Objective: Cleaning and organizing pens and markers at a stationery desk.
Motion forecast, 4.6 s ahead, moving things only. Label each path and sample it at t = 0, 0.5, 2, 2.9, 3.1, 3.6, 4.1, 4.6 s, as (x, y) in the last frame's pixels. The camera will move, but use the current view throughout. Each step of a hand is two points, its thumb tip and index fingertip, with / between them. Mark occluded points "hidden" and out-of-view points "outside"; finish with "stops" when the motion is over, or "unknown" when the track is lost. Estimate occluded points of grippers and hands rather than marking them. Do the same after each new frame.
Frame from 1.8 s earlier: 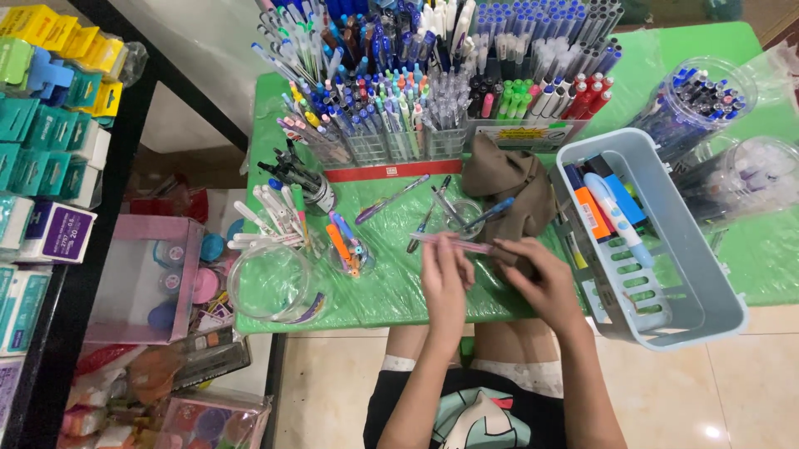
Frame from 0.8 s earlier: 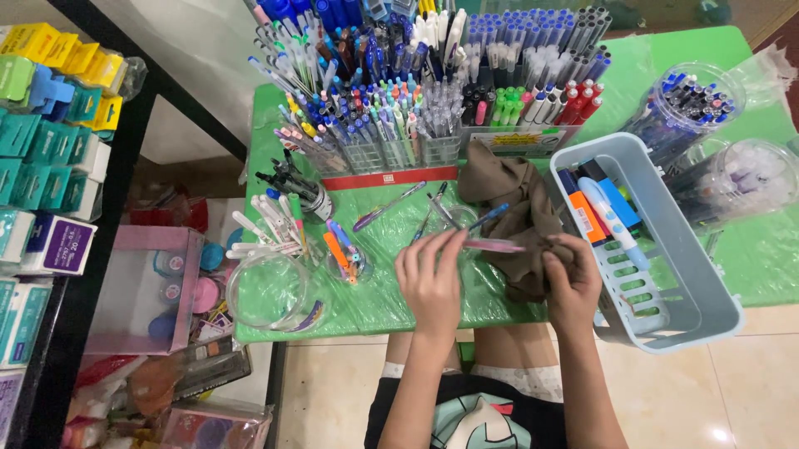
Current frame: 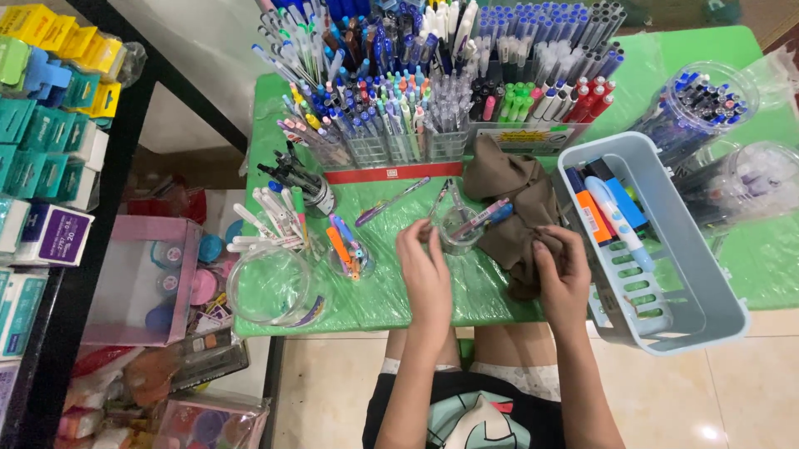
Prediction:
clear pen with black ends: (434, 207) (405, 204) (530, 237) (452, 255) (457, 254) (474, 250) (459, 210) (480, 218)
left hand: (441, 233)/(431, 220) (411, 242)/(402, 244) (499, 269)/(496, 257) (432, 246)/(445, 248) (426, 243)/(432, 245) (460, 260)/(469, 235) (461, 213)/(456, 193) (399, 212)/(389, 189)
right hand: (539, 248)/(544, 231) (535, 245)/(528, 228) (528, 255)/(538, 228) (503, 287)/(502, 257) (519, 281)/(522, 256) (536, 270)/(540, 248) (542, 261)/(548, 236) (529, 258)/(534, 234)

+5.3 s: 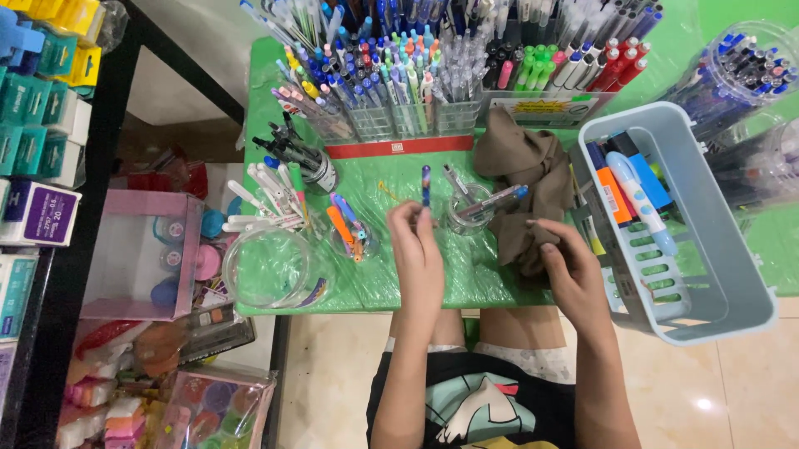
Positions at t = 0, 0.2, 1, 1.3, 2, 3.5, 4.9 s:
purple gel pen: (426, 197) (464, 238) (448, 247) (454, 238) (528, 227) hidden (366, 188)
brown cleaning cloth: (528, 193) (525, 194) (524, 196) (524, 190) (523, 186) (525, 205) (512, 193)
small clear jar with blue and grey pens: (469, 208) (469, 208) (469, 208) (469, 208) (469, 208) (467, 208) (400, 178)
left hand: (424, 214)/(419, 210) (454, 232)/(469, 219) (423, 235)/(435, 221) (427, 231)/(442, 218) (479, 265)/(472, 247) (466, 196)/(462, 180) (424, 187)/(383, 164)
right hand: (543, 249)/(537, 226) (532, 261)/(519, 237) (522, 275)/(522, 254) (501, 265)/(498, 237) (509, 259)/(524, 215) (554, 234)/(572, 211) (487, 235)/(493, 207)

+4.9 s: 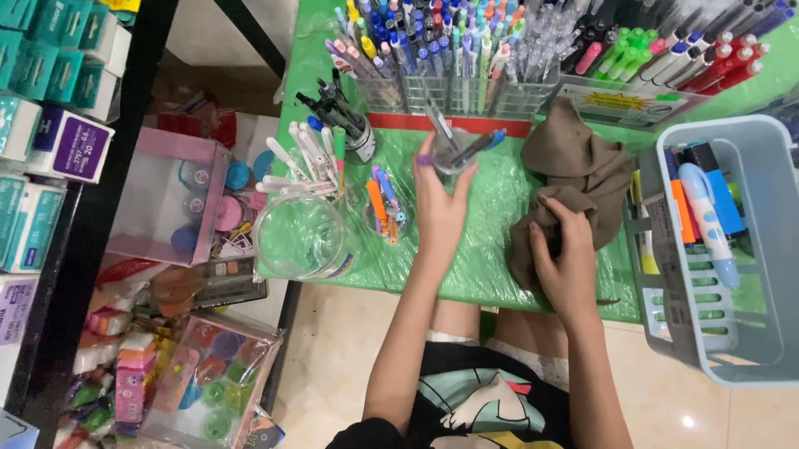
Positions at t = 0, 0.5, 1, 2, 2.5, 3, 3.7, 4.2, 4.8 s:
brown cleaning cloth: (572, 187) (574, 189) (573, 192) (543, 199) (589, 187) (587, 198) (597, 217) (605, 228) (585, 227)
small jar with orange and purple pens: (387, 216) (387, 216) (387, 216) (402, 198) (406, 163) (411, 154) stops
yellow rubber band: (426, 168) (426, 168) (426, 168) (426, 168) (426, 168) (426, 168) (426, 168) (484, 180) (373, 233)
left hand: (475, 166)/(434, 134) (473, 207)/(448, 178) (429, 216)/(409, 213) (421, 202)/(386, 204) (428, 168)/(373, 143) (447, 180)/(389, 158) (512, 210)/(502, 177) (490, 211)/(497, 195) (417, 252)/(410, 218)
right hand: (534, 228)/(547, 199) (539, 228)/(553, 201) (539, 230)/(554, 204) (423, 209)/(418, 175) (568, 193)/(565, 171) (543, 209)/(539, 191) (550, 208)/(541, 177) (580, 208)/(588, 179) (542, 212)/(571, 177)

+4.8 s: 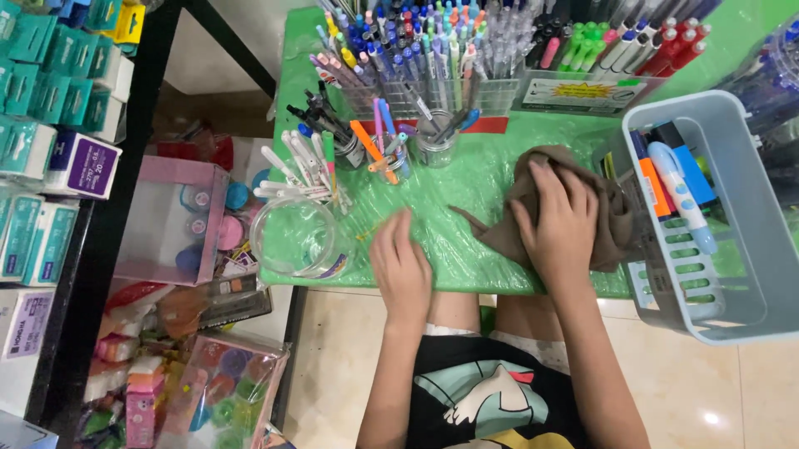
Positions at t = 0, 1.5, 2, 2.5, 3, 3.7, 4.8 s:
brown cleaning cloth: (558, 210) (482, 200) (545, 209) (554, 236) (522, 193) (523, 186) (527, 180)
yellow rubber band: (363, 234) hidden hidden hidden hidden (334, 265) (334, 265)
large empty clear plastic tub: (298, 238) (312, 254) (349, 245) (379, 236) (385, 230) (404, 180) (404, 180)
left hand: (404, 247)/(394, 214) (368, 267)/(255, 275) (399, 266)/(296, 262) (422, 265)/(332, 246) (424, 259)/(339, 238) (446, 224)/(387, 224) (603, 206)/(584, 172)
right hand: (517, 199)/(540, 164) (442, 245)/(429, 203) (496, 236)/(510, 194) (523, 266)/(528, 223) (481, 199)/(509, 162) (524, 207)/(520, 189) (638, 184)/(678, 127)

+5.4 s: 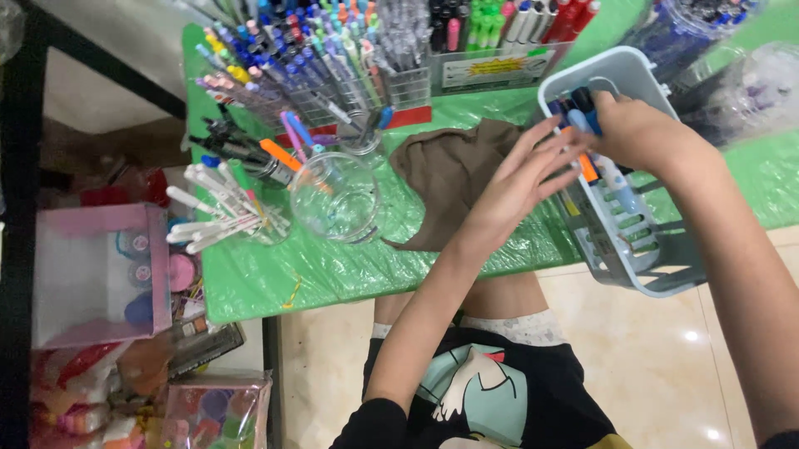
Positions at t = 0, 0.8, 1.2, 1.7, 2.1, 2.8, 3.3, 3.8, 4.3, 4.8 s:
light blue plastic basket: (622, 172) (622, 172) (622, 172) (625, 166) (567, 195) (515, 160) (493, 160) (510, 162) (547, 148) (625, 136)
orange highlighter: (586, 163) (586, 163) (586, 163) (585, 164) (547, 181) hidden hidden hidden hidden (477, 162)
pale blue dotted highlighter: (612, 173) (612, 173) (611, 184) (610, 196) (574, 195) hidden hidden hidden hidden (490, 206)
bright blue highlighter: hidden hidden hidden hidden (562, 159) (513, 134) (479, 117) (479, 120) (478, 124) (478, 127)
green highlighter with black cap: hidden hidden hidden hidden hidden hidden hidden (494, 126) (450, 155) (417, 178)
left hand: (546, 148)/(556, 120) (568, 128)/(551, 108) (567, 135)/(552, 105) (563, 147)/(550, 111) (493, 186)/(481, 152) (477, 158)/(463, 132) (513, 205)/(505, 172) (519, 187)/(488, 143) (478, 165)/(444, 131) (473, 167)/(464, 134)
right hand: (579, 141)/(605, 105) (570, 139)/(616, 122) (572, 148)/(604, 94) (563, 169)/(595, 105) (570, 185)/(598, 107) (474, 187)/(487, 114) (452, 204)/(443, 143) (472, 198)/(462, 155) (495, 185)/(495, 136) (576, 179)/(595, 127)

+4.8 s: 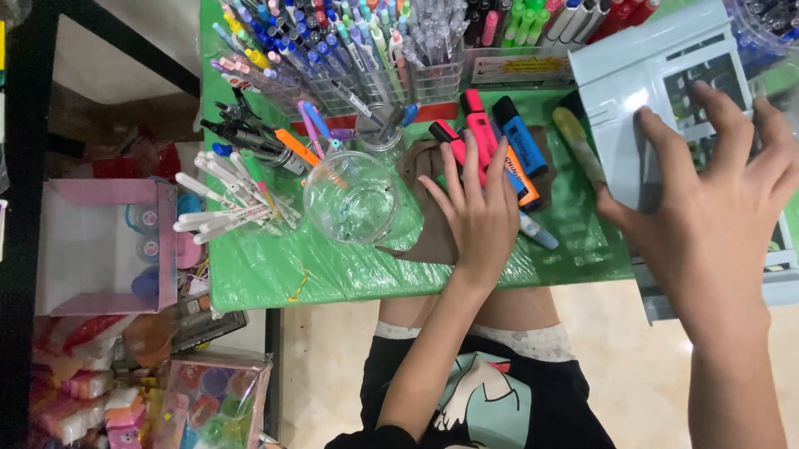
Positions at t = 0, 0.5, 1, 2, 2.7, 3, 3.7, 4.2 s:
brown cleaning cloth: (437, 210) (437, 210) (437, 210) (437, 210) (405, 207) (397, 207) (434, 197) (439, 205)
light blue plastic basket: (687, 156) (697, 159) (697, 150) (682, 171) (675, 177) stops
orange highlighter: (517, 176) (510, 163) (510, 163) hidden hidden (484, 197) (485, 173) (485, 155)
pale blue dotted highlighter: (527, 224) (491, 197) (491, 197) (462, 218) (447, 218) (439, 215) hidden hidden
bright blue highlighter: (521, 138) (521, 138) (521, 138) (471, 136) (480, 138) (477, 145) (533, 109) (533, 112)
darker blue highlighter: hidden (500, 171) (500, 171) (454, 168) (459, 182) (449, 175) (502, 111) (503, 115)
pink highlighter with black cap: (457, 151) (464, 157) (464, 157) (464, 157) (464, 157) (424, 164) (494, 119) (496, 125)
pink highlighter with printed label: (479, 125) (474, 122) (474, 122) (451, 124) (513, 79) stops
green highlighter with black cap: (444, 185) (466, 202) (466, 202) (466, 202) (466, 202) (419, 216) (482, 150) (514, 155)
green highlighter with black cap: hidden (583, 107) (583, 107) (526, 153) (519, 173) stops
yellow patterned highlighter: (579, 147) (579, 147) (590, 146) (523, 192) (512, 187) (512, 187) hidden hidden
left hand: (506, 176)/(500, 140) (563, 182)/(571, 158) (589, 180)/(612, 146) (522, 193)/(533, 173) (445, 245)/(449, 224) (433, 244)/(422, 222) (458, 232)/(394, 201) (440, 229)/(439, 232)
right hand: (624, 200)/(656, 145) (646, 202)/(687, 143) (634, 208)/(673, 139) (591, 190)/(600, 148) (452, 236)/(447, 187) (434, 240)/(410, 198) (489, 174)/(499, 141) (513, 177)/(532, 156)

